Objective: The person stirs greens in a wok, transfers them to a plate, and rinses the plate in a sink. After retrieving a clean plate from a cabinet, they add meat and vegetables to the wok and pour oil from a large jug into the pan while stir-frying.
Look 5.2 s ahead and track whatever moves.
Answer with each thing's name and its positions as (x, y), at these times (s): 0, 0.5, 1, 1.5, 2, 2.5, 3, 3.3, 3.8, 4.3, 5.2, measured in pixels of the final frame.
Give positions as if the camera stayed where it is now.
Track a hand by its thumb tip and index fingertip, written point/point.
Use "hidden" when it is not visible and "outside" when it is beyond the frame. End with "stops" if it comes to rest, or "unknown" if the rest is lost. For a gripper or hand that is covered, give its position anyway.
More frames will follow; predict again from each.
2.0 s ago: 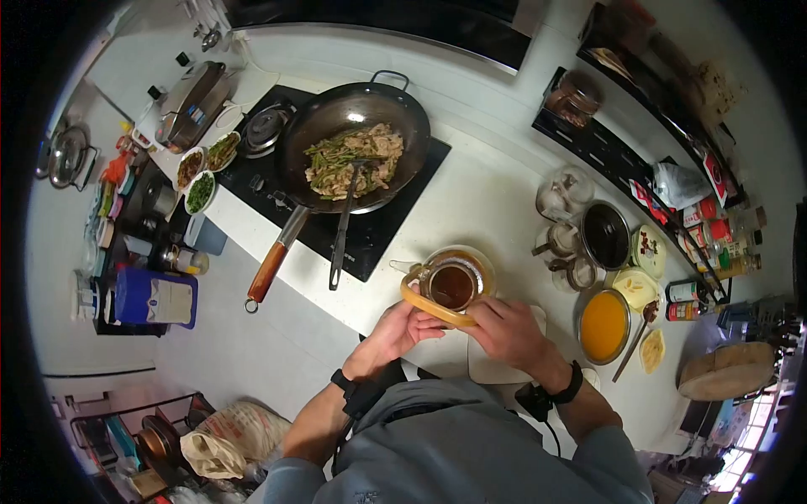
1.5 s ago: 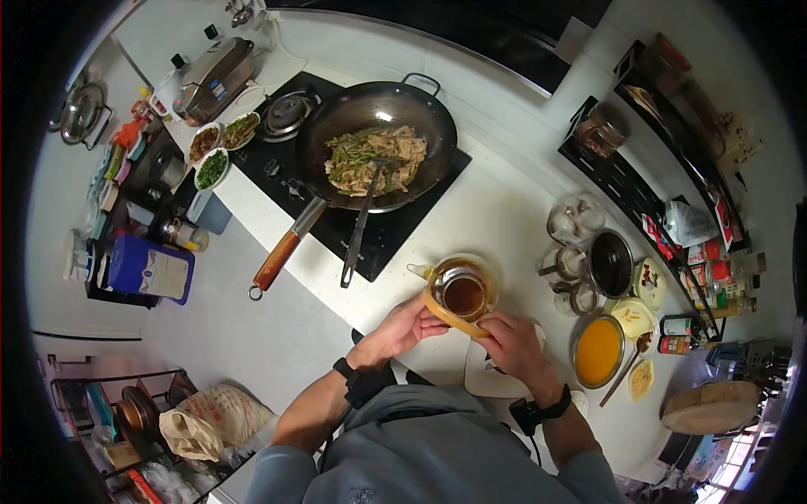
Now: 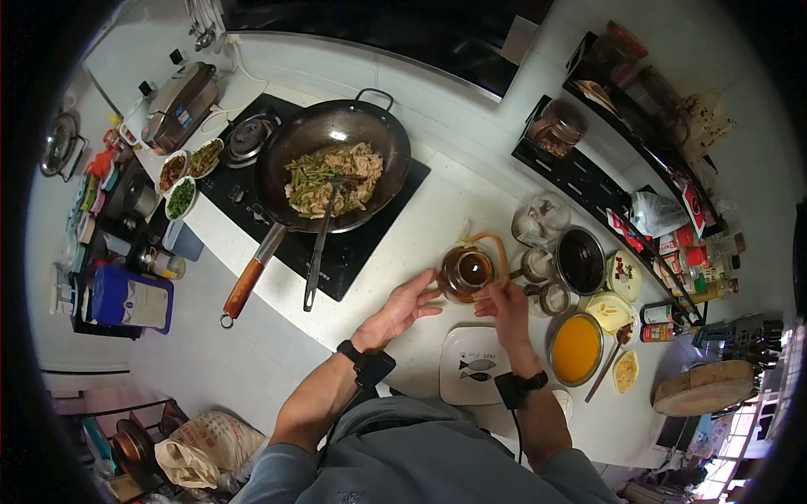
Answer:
pale green cabinet door: hidden hidden hidden (224, 200) (224, 200) (224, 200) (184, 203) (182, 218) (184, 258) stops
left hand: (426, 270)/(438, 274) (381, 286)/(409, 295) (322, 359)/(326, 347) (176, 378)/(182, 375) (146, 357)/(150, 356) (132, 358)/(134, 361) (107, 285)/(110, 288) (114, 256)/(116, 259) (132, 247)/(134, 250) (171, 216)/(174, 215) (175, 221)/(178, 217)
right hand: (491, 286)/(486, 289) (502, 292)/(501, 293) (385, 353)/(385, 345) (215, 386)/(216, 378) (154, 299)/(158, 297) (153, 193)/(156, 196) (157, 182)/(156, 181) (150, 199)/(147, 203) (148, 234)/(151, 237) (152, 238)/(152, 240) (153, 240)/(154, 242)

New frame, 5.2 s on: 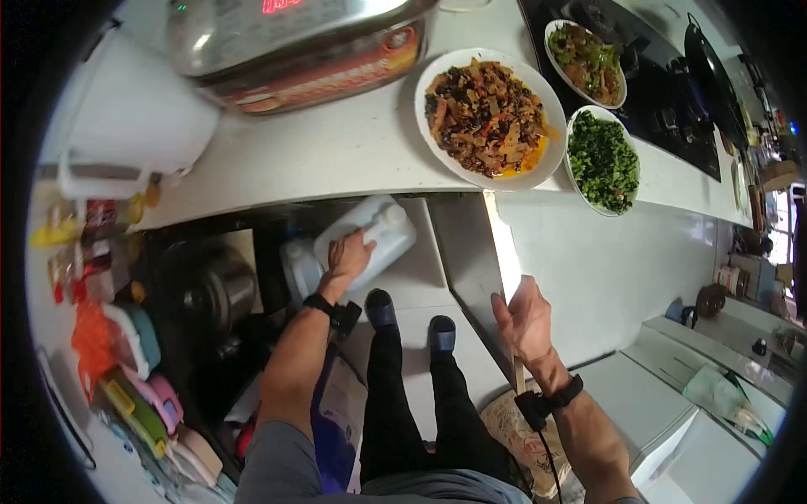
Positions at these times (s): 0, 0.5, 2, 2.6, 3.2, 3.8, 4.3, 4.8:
pale green cabinet door: (478, 268) (445, 270) (379, 218) (379, 218) hidden hidden hidden hidden
large white plastic jug: (368, 238) (354, 486) (677, 478) (759, 377) (795, 288) hidden (796, 264) (790, 279)
white jug screw cap: (395, 217) (331, 414) (687, 414) (748, 346) (784, 276) (753, 209) (766, 219) (778, 231)
small translucent inner jug plug: hidden hidden hidden hidden (777, 272) (781, 236) (778, 240) (767, 249)
left hand: (375, 245)/(363, 237) (349, 448)/(331, 431) (654, 449)/(659, 431) (744, 359)/(745, 345) (776, 279)/(774, 268) (780, 255)/(777, 244) (776, 262)/(774, 252) (768, 272)/(767, 262)
right hand: (496, 299)/(514, 298) (441, 310)/(468, 298) (670, 430)/(676, 407) (746, 350)/(748, 338) (781, 276)/(786, 269) (752, 214)/(754, 207) (776, 244)/(776, 243) (767, 255)/(768, 254)

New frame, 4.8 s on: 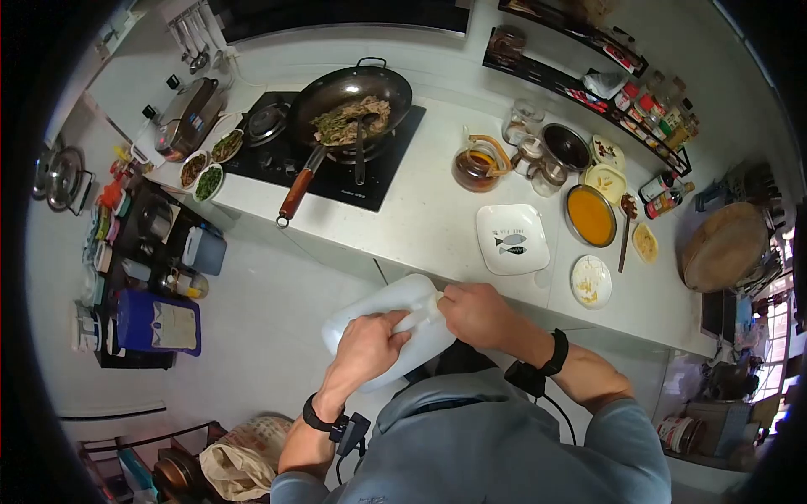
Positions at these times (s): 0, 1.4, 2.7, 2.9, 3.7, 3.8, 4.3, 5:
large white plastic jug: (390, 331) (393, 308) (367, 296) (372, 287) (419, 247) (407, 235) (419, 186) (427, 163)
small translucent inner jug plug: (439, 300) (437, 242) (457, 236) stops
left hand: (407, 335)/(406, 315) (409, 309)/(402, 292) (364, 319)/(343, 276) (380, 309)/(352, 245) (290, 292)/(295, 282) (303, 303)/(315, 293) (384, 255)/(404, 244) (392, 226)/(410, 223)
right hand: (450, 317)/(452, 313) (441, 245)/(444, 244) (428, 237)/(423, 219) (408, 281)/(388, 256) (475, 168)/(481, 159) (480, 153)/(486, 145) (482, 123)/(485, 125) (481, 125)/(481, 134)

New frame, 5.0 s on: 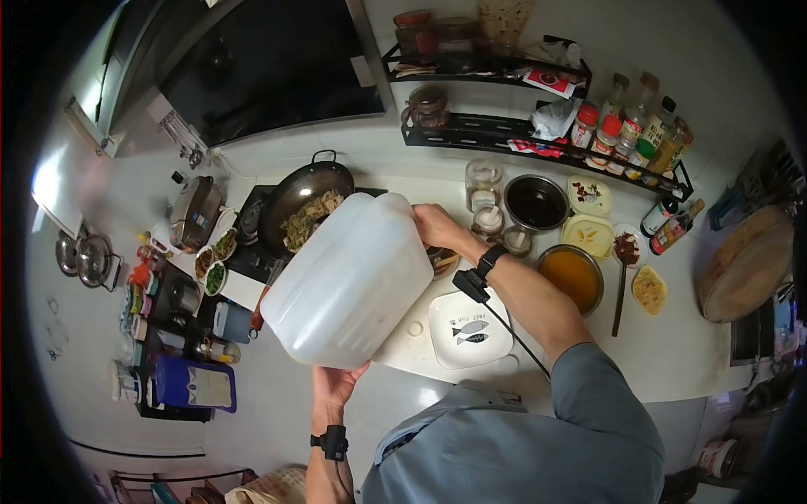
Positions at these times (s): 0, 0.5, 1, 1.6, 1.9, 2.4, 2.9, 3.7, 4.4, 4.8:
large white plastic jug: (348, 280) (355, 268) (368, 257) (372, 257) (371, 257) (370, 252) (369, 251) (368, 244) (370, 235) (356, 240)
left hand: (322, 344)/(346, 335) (317, 331)/(339, 325) (308, 326)/(326, 318) (309, 324)/(327, 317) (309, 322)/(326, 315) (309, 317)/(322, 312) (305, 316)/(323, 311) (302, 309)/(316, 301) (308, 317)/(312, 303) (310, 316)/(312, 303)
right hand: (403, 224)/(408, 230) (416, 219)/(420, 222) (425, 220)/(426, 206) (425, 223)/(431, 205) (425, 224)/(430, 207) (425, 217)/(429, 204) (424, 216)/(425, 200) (423, 217)/(425, 205) (433, 215)/(434, 207) unknown

